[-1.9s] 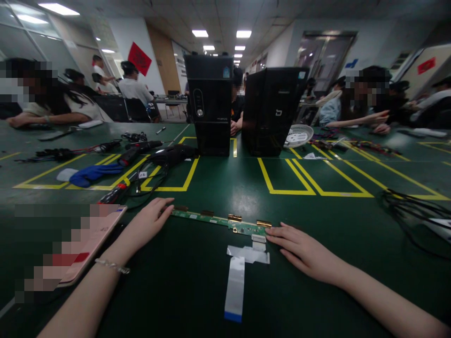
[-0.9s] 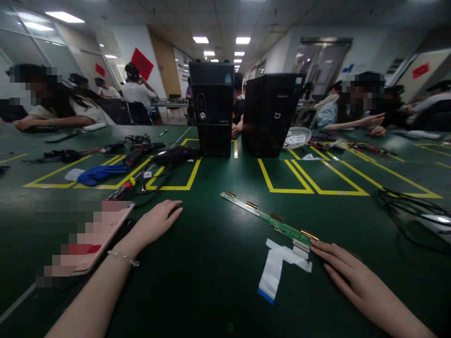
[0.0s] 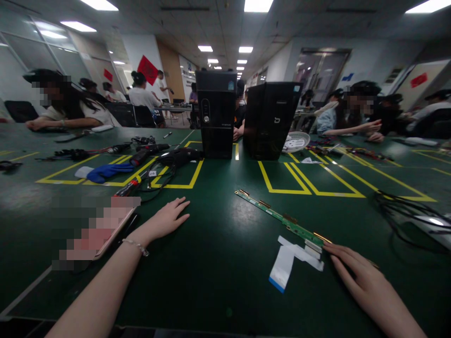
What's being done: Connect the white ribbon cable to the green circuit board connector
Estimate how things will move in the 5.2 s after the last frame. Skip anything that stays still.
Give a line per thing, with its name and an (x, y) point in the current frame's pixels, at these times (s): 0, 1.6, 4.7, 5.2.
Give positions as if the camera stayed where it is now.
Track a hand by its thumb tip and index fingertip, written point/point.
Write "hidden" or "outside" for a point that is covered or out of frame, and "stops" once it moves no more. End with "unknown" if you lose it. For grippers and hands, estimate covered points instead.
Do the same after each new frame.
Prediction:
long green circuit board: (292, 226) (319, 230) hidden hidden
white ribbon cable: (289, 258) (308, 254) hidden hidden

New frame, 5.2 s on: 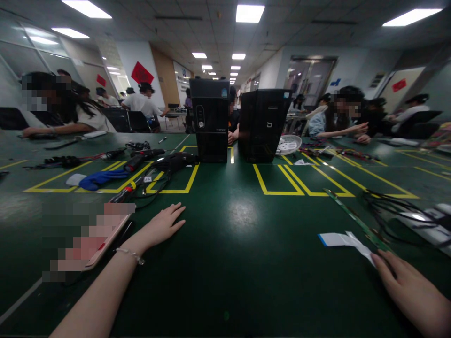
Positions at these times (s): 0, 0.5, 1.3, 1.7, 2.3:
white ribbon cable: hidden (347, 239) (344, 235) (342, 231) (342, 229)

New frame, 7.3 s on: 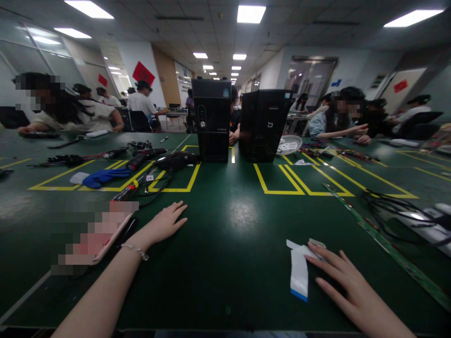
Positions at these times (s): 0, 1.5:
white ribbon cable: (300, 264) (223, 281)
right hand: (317, 279)/(304, 256) (235, 289)/(226, 267)

